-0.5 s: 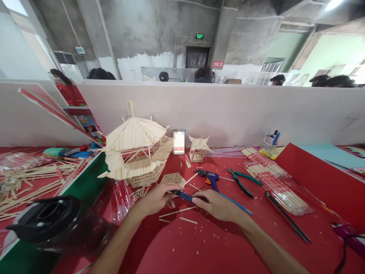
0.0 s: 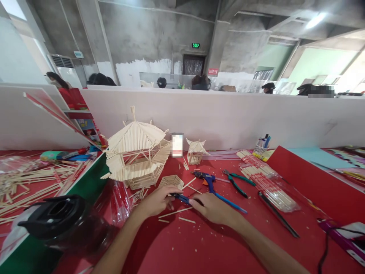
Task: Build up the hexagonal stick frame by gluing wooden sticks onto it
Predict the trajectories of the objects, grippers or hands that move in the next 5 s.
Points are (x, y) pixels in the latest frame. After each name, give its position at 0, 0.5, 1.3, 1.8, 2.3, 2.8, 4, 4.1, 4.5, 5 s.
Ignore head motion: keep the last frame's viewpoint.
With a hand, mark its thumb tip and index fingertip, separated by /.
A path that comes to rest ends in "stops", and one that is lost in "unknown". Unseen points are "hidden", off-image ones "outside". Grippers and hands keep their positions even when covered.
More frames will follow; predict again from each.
dark blue cutting pliers: (186, 199) (185, 201) (201, 200) (232, 174) (234, 181) stops
thin wooden stick: hidden hidden (187, 185) (183, 191) (178, 198) (178, 199) (177, 198) stops
wooden stick offcut: (190, 183) (189, 183) (185, 197) (182, 206) stops
left hand: (177, 199)/(185, 194) (173, 198)/(185, 195) (179, 191)/(182, 185) (173, 206)/(182, 200) (178, 200)/(181, 196) (172, 204)/(173, 203) (161, 195)/(166, 195) (161, 195)/(166, 195) (164, 198)/(169, 198) (165, 198)/(168, 198)
right hand: (190, 200)/(192, 208) (191, 201)/(195, 211) (207, 203)/(214, 207) (233, 176)/(242, 176) (188, 201)/(182, 190) (188, 200)/(181, 199) (187, 196)/(185, 201) (187, 196)/(185, 201) (184, 196)/(181, 200) (184, 195)/(182, 199)

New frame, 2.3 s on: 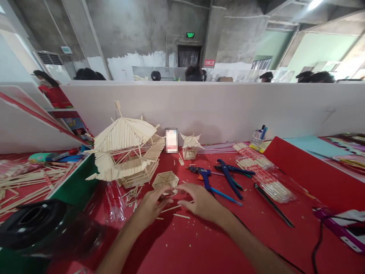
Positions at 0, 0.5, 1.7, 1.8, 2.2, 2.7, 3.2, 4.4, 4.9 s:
left hand: (170, 198)/(174, 194) (165, 202)/(167, 201) (154, 194)/(160, 193) (154, 194)/(159, 194) (158, 196)/(163, 195) (159, 196)/(162, 196) (158, 195)/(161, 197) (152, 196)/(161, 198) (152, 196)/(161, 198)
right hand: (181, 199)/(174, 188) (181, 197)/(175, 196) (182, 193)/(180, 198) (181, 193)/(179, 198) (178, 193)/(176, 197) (178, 192)/(176, 196) (180, 194)/(179, 195) (181, 192)/(177, 192) (181, 192)/(177, 191)

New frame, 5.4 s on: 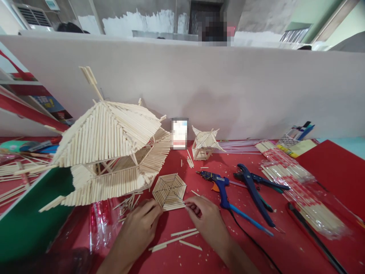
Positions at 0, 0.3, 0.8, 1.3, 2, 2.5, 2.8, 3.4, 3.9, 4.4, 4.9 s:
blue hot glue gun: (219, 182) (219, 182) (219, 182) (217, 181) (217, 178) (209, 195) (212, 215) (194, 227) stops
thin wooden stick: (174, 207) (174, 207) (173, 207) (165, 191) (168, 200) (170, 203) (172, 203) hidden hidden hidden hidden
left hand: (155, 211)/(163, 215) (156, 211)/(163, 215) (153, 213)/(161, 214) (152, 202)/(155, 199) (157, 205)/(161, 205) (160, 207)/(163, 207) stops
right hand: (189, 206)/(184, 207) (189, 207)/(183, 207) (188, 207)/(184, 208) (219, 187)/(221, 183) (220, 191)/(221, 182) (215, 215)/(208, 200) (204, 223)/(203, 223) (184, 237)/(193, 230) (183, 233)/(193, 229) unknown

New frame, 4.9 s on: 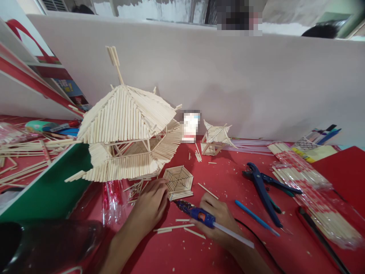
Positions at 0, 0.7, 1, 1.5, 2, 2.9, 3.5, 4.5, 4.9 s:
blue hot glue gun: (199, 215) (201, 214) (200, 215) (205, 217) (207, 215) (214, 213) (214, 213) (219, 213) (224, 207)
right hand: (191, 218)/(201, 218) (193, 215)/(205, 218) (193, 215)/(205, 219) (196, 219)/(202, 216) (200, 214)/(210, 218) (205, 213)/(217, 218) (206, 213)/(215, 216) (211, 211)/(221, 216) (215, 207)/(222, 211)

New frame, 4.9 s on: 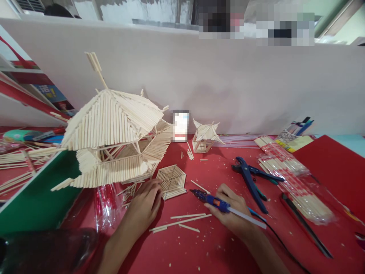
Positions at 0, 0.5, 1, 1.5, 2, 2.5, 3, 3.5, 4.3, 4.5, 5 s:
blue hot glue gun: (214, 202) (219, 193) (220, 200) (229, 175) (213, 161) (212, 166) stops
thin wooden stick: hidden hidden hidden (168, 190) (171, 191) (174, 191) (175, 195) stops
left hand: (160, 193)/(162, 194) (160, 193)/(163, 195) (157, 195)/(161, 197) (158, 193)/(160, 195) (159, 194)/(162, 195) (159, 197)/(162, 197) (158, 196)/(166, 189) (152, 204)/(169, 183) (167, 199)/(170, 185) stops
right hand: (206, 202)/(214, 206) (210, 197)/(214, 202) (220, 207)/(218, 204) (228, 193)/(223, 181) (214, 170)/(213, 166) (190, 188)/(186, 184) (188, 190)/(186, 193) (188, 195)/(186, 199) stops

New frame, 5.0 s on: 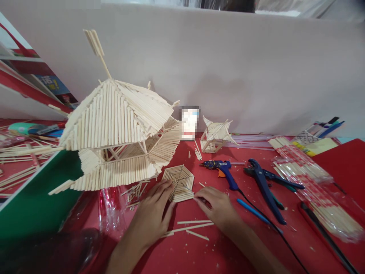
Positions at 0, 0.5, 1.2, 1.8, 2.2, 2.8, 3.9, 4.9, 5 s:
hexagonal stick frame: (179, 183) (179, 183) (179, 183) (178, 183) (178, 183) (178, 183) (178, 188) (175, 189) (175, 189)
thin wooden stick: (184, 199) (184, 198) (184, 198) (184, 199) (183, 198) (182, 198) (178, 207) (171, 207) (169, 209)
left hand: (171, 202)/(177, 186) (171, 199)/(177, 187) (171, 199)/(177, 188) (170, 201)/(176, 186) (172, 201)/(176, 186) (168, 203)/(176, 185) (167, 200)/(174, 184) (163, 191)/(166, 178) (162, 189)/(164, 180)
right hand: (197, 195)/(194, 201) (197, 196)/(194, 201) (197, 195)/(194, 202) (196, 198)/(195, 198) (194, 197)/(190, 195) (194, 197)/(189, 196) (193, 205)/(189, 203) (200, 196)/(187, 191) (201, 194)/(191, 192)

